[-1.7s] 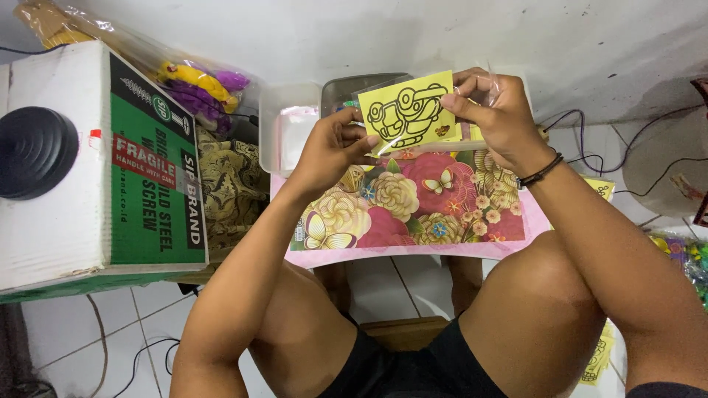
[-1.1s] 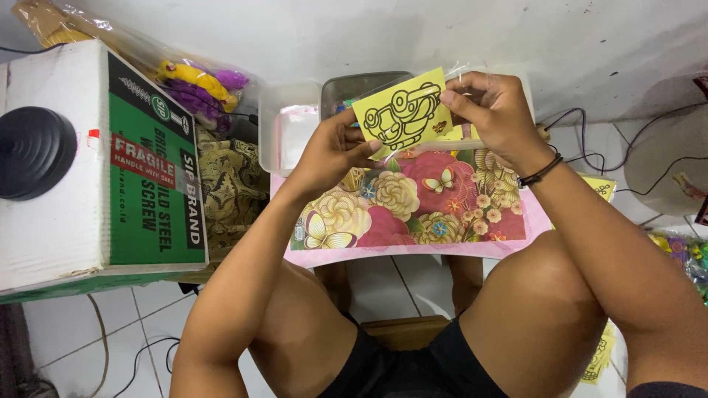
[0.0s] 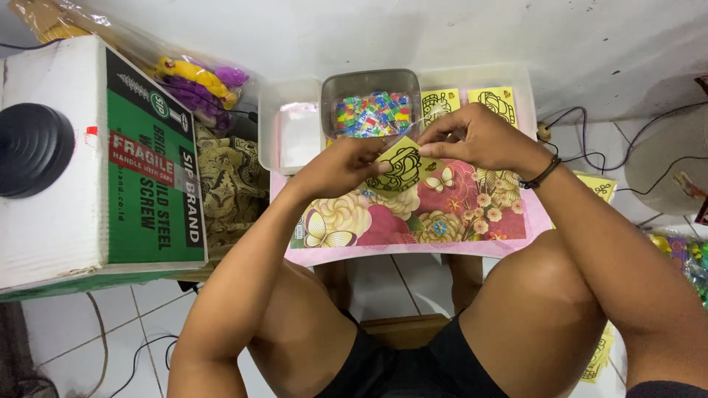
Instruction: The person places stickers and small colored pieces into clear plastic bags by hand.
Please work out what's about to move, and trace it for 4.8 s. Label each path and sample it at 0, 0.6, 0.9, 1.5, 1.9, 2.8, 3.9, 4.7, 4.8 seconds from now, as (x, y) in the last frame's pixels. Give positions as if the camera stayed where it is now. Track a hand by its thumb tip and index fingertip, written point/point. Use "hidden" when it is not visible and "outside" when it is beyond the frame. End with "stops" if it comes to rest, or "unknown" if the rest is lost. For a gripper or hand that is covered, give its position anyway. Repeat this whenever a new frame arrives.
clear plastic bag with yellow car sticker: (399, 164) (392, 146) (357, 117) (340, 116) (340, 127) (344, 131) (373, 177) (372, 184) (374, 186)
strip of small colored pieces: hidden hidden hidden hidden hidden (387, 101) (418, 143) (413, 141) (411, 141)
left hand: (387, 171)/(395, 155) (371, 151)/(372, 140) (333, 126)/(336, 110) (329, 122)/(320, 121) (325, 137)/(327, 122) (324, 141)/(324, 135) (356, 171)/(359, 165) (357, 175)/(360, 173) (360, 175)/(362, 173)
right hand: (428, 151)/(423, 148) (428, 114)/(432, 124) (450, 90)/(449, 104) (413, 124)/(409, 115) (383, 117)/(379, 119) (395, 101)/(386, 101) (437, 136)/(428, 121) (432, 134)/(421, 123) (428, 135)/(419, 122)

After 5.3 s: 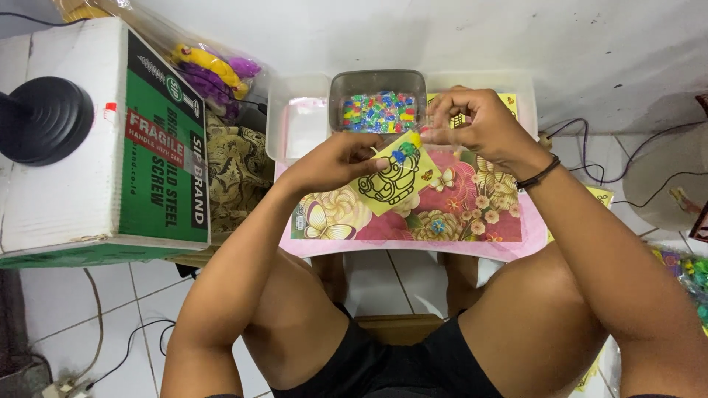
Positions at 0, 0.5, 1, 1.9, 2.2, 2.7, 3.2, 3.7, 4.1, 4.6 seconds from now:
clear plastic bag with yellow car sticker: (396, 175) (401, 182) (405, 141) (408, 147) (410, 148) (400, 135) (402, 140) (407, 143) (410, 137) (406, 135)
strip of small colored pieces: (408, 146) (406, 170) (409, 125) (397, 129) (398, 131) (387, 118) (392, 129) (395, 126) (392, 114) (388, 112)
left hand: (381, 165)/(387, 163) (388, 169)/(393, 164) (385, 142)/(387, 124) (383, 132)/(388, 133) (383, 133)/(388, 134) (372, 123)/(378, 121) (374, 125)/(379, 124) (380, 129)/(384, 126) (381, 123)/(391, 117) (372, 125)/(382, 121)
right hand: (427, 138)/(436, 125) (422, 166)/(415, 156) (427, 129)/(434, 129) (416, 135)/(421, 129) (421, 134)/(417, 126) (426, 137)/(440, 137) (425, 135)/(445, 140) (414, 129)/(418, 118) (411, 115)/(422, 114) (415, 102)/(426, 110)

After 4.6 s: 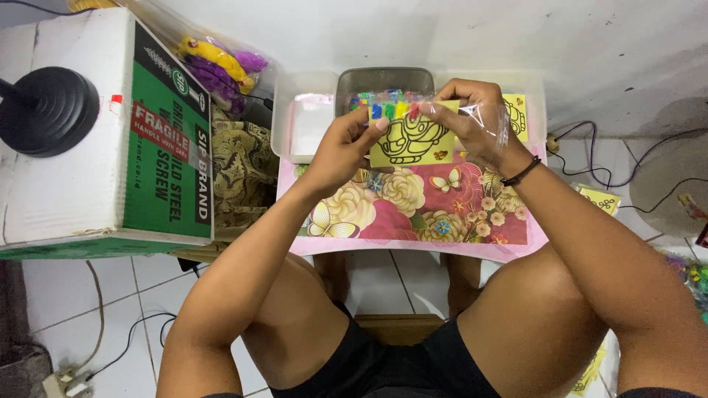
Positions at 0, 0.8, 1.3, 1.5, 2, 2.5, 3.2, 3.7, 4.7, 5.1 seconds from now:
clear plastic bag with yellow car sticker: (413, 134) (353, 105) (355, 112) (357, 112) (358, 114) stops
strip of small colored pieces: (395, 111) (333, 81) (337, 85) (338, 86) (340, 89) stops
left hand: (378, 123)/(389, 119) (322, 92)/(337, 96) (328, 97)/(342, 98) (329, 97)/(343, 100) (331, 98)/(342, 105) (333, 101)/(344, 106) (334, 101)/(344, 107) stops
right hand: (423, 100)/(433, 109) (389, 156)/(385, 151) (385, 185)/(359, 171) (384, 186)/(360, 176) (377, 190)/(361, 180) (376, 177)/(372, 179) (377, 174)/(379, 176) (370, 181)/(364, 182) (368, 174)/(377, 174) (367, 176)/(365, 169)

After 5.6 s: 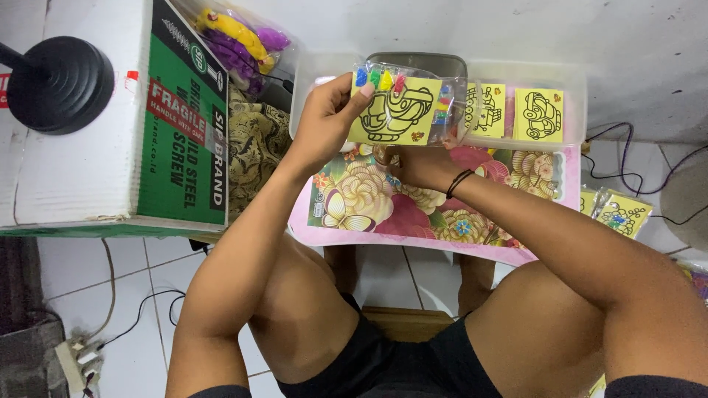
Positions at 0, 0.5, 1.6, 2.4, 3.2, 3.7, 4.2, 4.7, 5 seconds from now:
clear plastic bag with yellow car sticker: (395, 109) (393, 109) (418, 100) (425, 107) (429, 118) (424, 106) (428, 108) (433, 116) (434, 124)
strip of small colored pieces: (381, 80) (380, 79) (395, 69) (405, 82) (413, 92) (405, 89) (409, 91) (419, 91) (415, 99)
left hand: (370, 89)/(377, 101) (369, 89)/(378, 100) (379, 80)/(393, 89) (415, 122)/(410, 94) (421, 127)/(412, 98) (416, 116)/(405, 90) (419, 119)/(408, 92) (420, 128)/(416, 96) (422, 133)/(415, 100)
right hand: (389, 169)/(393, 166) (399, 147)/(396, 139) (499, 98)/(497, 87) (479, 112)/(485, 98) (459, 128)/(462, 113) (492, 90)/(469, 80) (502, 87)/(451, 102) (512, 85)/(457, 94) (503, 89)/(463, 68)

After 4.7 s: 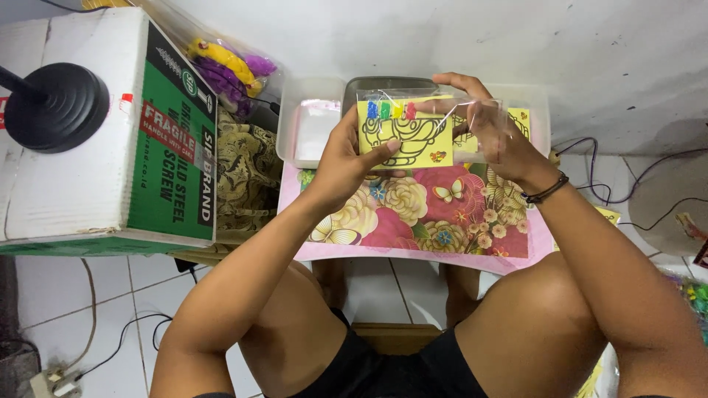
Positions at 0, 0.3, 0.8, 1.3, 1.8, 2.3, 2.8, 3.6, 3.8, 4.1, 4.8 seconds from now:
clear plastic bag with yellow car sticker: (406, 133) (408, 140) (398, 126) (398, 127) (389, 118) (450, 115) (434, 156) (439, 146) (438, 147) (442, 143) (444, 141)
strip of small colored pieces: (392, 111) (389, 117) (379, 108) (381, 108) (373, 109) (429, 124) (415, 176) (417, 165) (416, 166) (418, 165) (425, 166)
left hand: (395, 144)/(390, 115) (397, 148)/(390, 119) (390, 137)/(381, 113) (391, 138)/(381, 115) (381, 132)/(373, 105) (404, 149)/(386, 132) (400, 125)/(381, 85) (408, 122)/(406, 124) (407, 126)/(405, 102) (403, 137)/(401, 120) (400, 128)/(395, 90)
right hand: (471, 103)/(427, 113) (463, 107)/(430, 89) (486, 97)/(440, 88) (497, 94)/(432, 128) (475, 112)/(474, 73) (493, 102)/(533, 38) (471, 126)/(493, 78) (465, 124)/(464, 122) (468, 118)/(464, 123) (468, 116)/(474, 109) (471, 127)/(479, 102)

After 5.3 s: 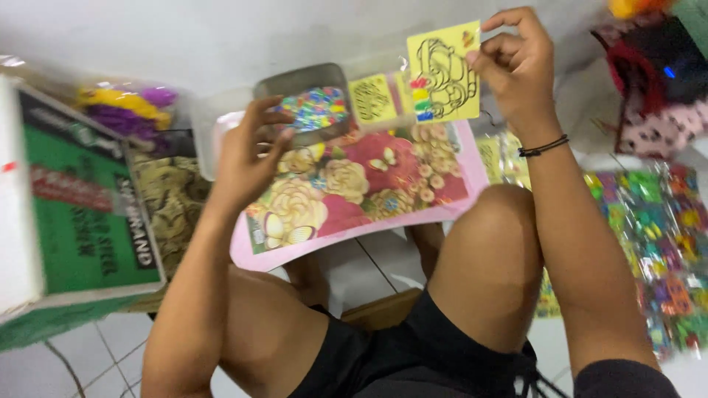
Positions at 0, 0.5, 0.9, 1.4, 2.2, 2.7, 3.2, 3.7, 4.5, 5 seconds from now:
clear plastic bag with yellow car sticker: (445, 73) (586, 174) (557, 230) (495, 193) (487, 150) (485, 150) (490, 149) (509, 148) hidden hidden
strip of small colored pieces: (421, 99) (556, 179) (535, 233) hidden hidden hidden hidden hidden hidden hidden
left hand: (292, 137)/(281, 101) (304, 166)/(304, 155) (300, 166)/(299, 157) (308, 169)/(311, 157) (321, 174)/(320, 164) (328, 174)/(326, 163) (323, 172)/(321, 161) (329, 178)/(331, 165) (268, 211)/(257, 211) (270, 201)/(260, 201)
right hand: (472, 64)/(487, 34) (606, 173)/(618, 172) (580, 236)/(583, 228) (510, 195)/(510, 187) (500, 154)/(500, 146) (472, 163)/(488, 144) (479, 160)/(491, 144) (532, 116)/(570, 88) (291, 124)/(276, 113) (254, 141)/(256, 140)

